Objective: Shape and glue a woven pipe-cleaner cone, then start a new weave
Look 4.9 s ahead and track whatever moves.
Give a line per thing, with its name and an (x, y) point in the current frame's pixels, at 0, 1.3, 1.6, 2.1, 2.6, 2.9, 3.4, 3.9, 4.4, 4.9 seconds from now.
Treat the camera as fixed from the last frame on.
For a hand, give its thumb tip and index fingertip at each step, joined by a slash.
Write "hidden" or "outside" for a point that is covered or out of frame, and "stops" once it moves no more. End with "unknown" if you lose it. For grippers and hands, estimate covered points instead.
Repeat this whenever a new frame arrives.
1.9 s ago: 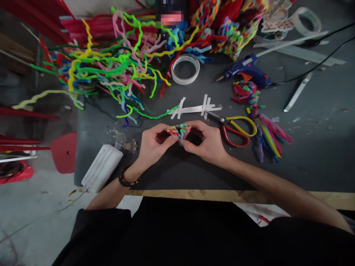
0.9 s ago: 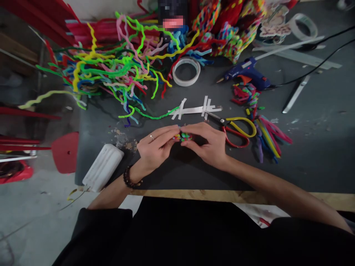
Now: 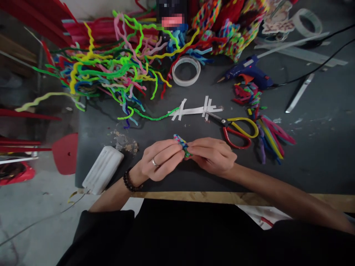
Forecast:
multicolored woven pipe-cleaner cone: (183, 146) (183, 142) (182, 142) (183, 138) (183, 138) (185, 138) (185, 140) (181, 137) (185, 143) (179, 140)
left hand: (178, 155)/(180, 160) (178, 161)/(186, 163) (184, 155)/(173, 151) (189, 147)/(183, 128) (188, 148)/(185, 128) (187, 146)/(185, 130) (186, 144)/(186, 135) (186, 143)/(180, 129) (185, 146)/(184, 139) (181, 145)/(178, 143)
right hand: (187, 155)/(187, 152) (187, 153)/(185, 154) (187, 148)/(182, 144) (190, 138)/(187, 131) (190, 135)/(187, 132) (192, 136)/(190, 133) (192, 137)/(191, 136) (188, 136)/(185, 129) (187, 141)/(186, 137) (185, 142)/(181, 134)

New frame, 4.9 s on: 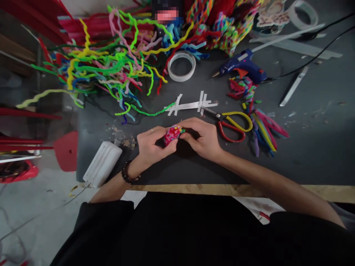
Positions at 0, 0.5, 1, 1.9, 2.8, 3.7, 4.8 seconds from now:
left hand: (175, 139)/(172, 137) (176, 135)/(175, 118) (173, 135)/(174, 130) (169, 147)/(176, 146) (171, 145)/(181, 142) (167, 143)/(171, 145) (168, 126)/(167, 126)
right hand: (178, 136)/(174, 128) (181, 133)/(179, 120) (181, 132)/(177, 129) (183, 143)/(178, 147) (181, 142)/(188, 144) (182, 135)/(179, 126) (182, 132)/(183, 124)

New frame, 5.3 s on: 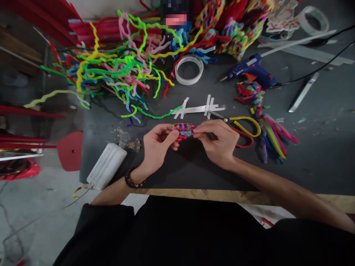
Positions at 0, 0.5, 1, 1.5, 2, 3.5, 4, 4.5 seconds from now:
multicolored woven pipe-cleaner cone: (183, 132) (179, 134) (182, 133) (183, 131) (187, 135) (195, 115) (192, 119) (194, 119)
left hand: (177, 132)/(174, 129) (186, 143)/(179, 124) (184, 139)/(184, 133) (182, 145)/(188, 137) (179, 144)/(191, 140) (185, 129)/(195, 125) (186, 129)/(194, 124) (187, 129)/(197, 120)
right hand: (195, 131)/(194, 132) (191, 139)/(190, 133) (189, 138)/(188, 135) (191, 138)/(188, 136) (194, 138)/(189, 138) (200, 123)/(194, 124) (198, 125)/(196, 125) (200, 124)/(196, 128)

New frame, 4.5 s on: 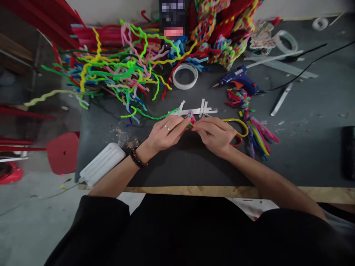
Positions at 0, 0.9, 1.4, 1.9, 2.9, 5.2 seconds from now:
multicolored woven pipe-cleaner cone: (191, 120) (185, 119) (190, 128) (188, 125) (205, 117) (202, 126)
blue hot glue gun: (240, 79) (237, 76) (238, 76) (249, 54) (223, 82) (238, 100)
left hand: (184, 129)/(193, 120) (180, 115)/(181, 111) (188, 122)/(186, 119) (183, 117)/(185, 114) (193, 119)/(195, 117) (193, 119)/(191, 114)
right hand: (196, 124)/(193, 128) (242, 76)/(255, 76) (238, 81)/(248, 78) (247, 72)/(239, 81) (210, 106)/(221, 100) (225, 117)/(229, 108)

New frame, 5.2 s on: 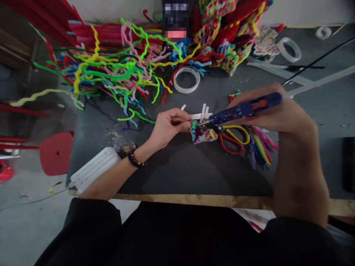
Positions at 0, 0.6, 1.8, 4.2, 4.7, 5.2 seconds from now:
blue hot glue gun: (244, 111) hidden (230, 116) hidden (239, 116) (242, 114)

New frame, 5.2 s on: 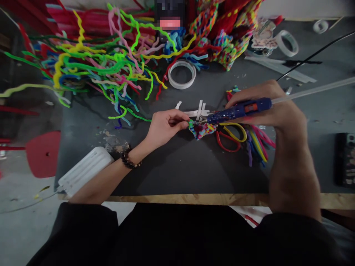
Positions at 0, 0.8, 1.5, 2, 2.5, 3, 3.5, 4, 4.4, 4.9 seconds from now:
blue hot glue gun: (240, 111) (229, 113) (228, 112) (228, 112) (229, 113) (228, 117) (226, 122) (222, 126) (225, 124) (235, 115)
right hand: (229, 120)/(231, 116) (220, 122)/(222, 116) (219, 121)/(224, 116) (219, 122)/(228, 117) (219, 124)/(231, 118) (221, 126)/(232, 120) (220, 130)/(234, 123) (219, 132)/(234, 123) (221, 131)/(225, 122) (227, 123)/(234, 118)

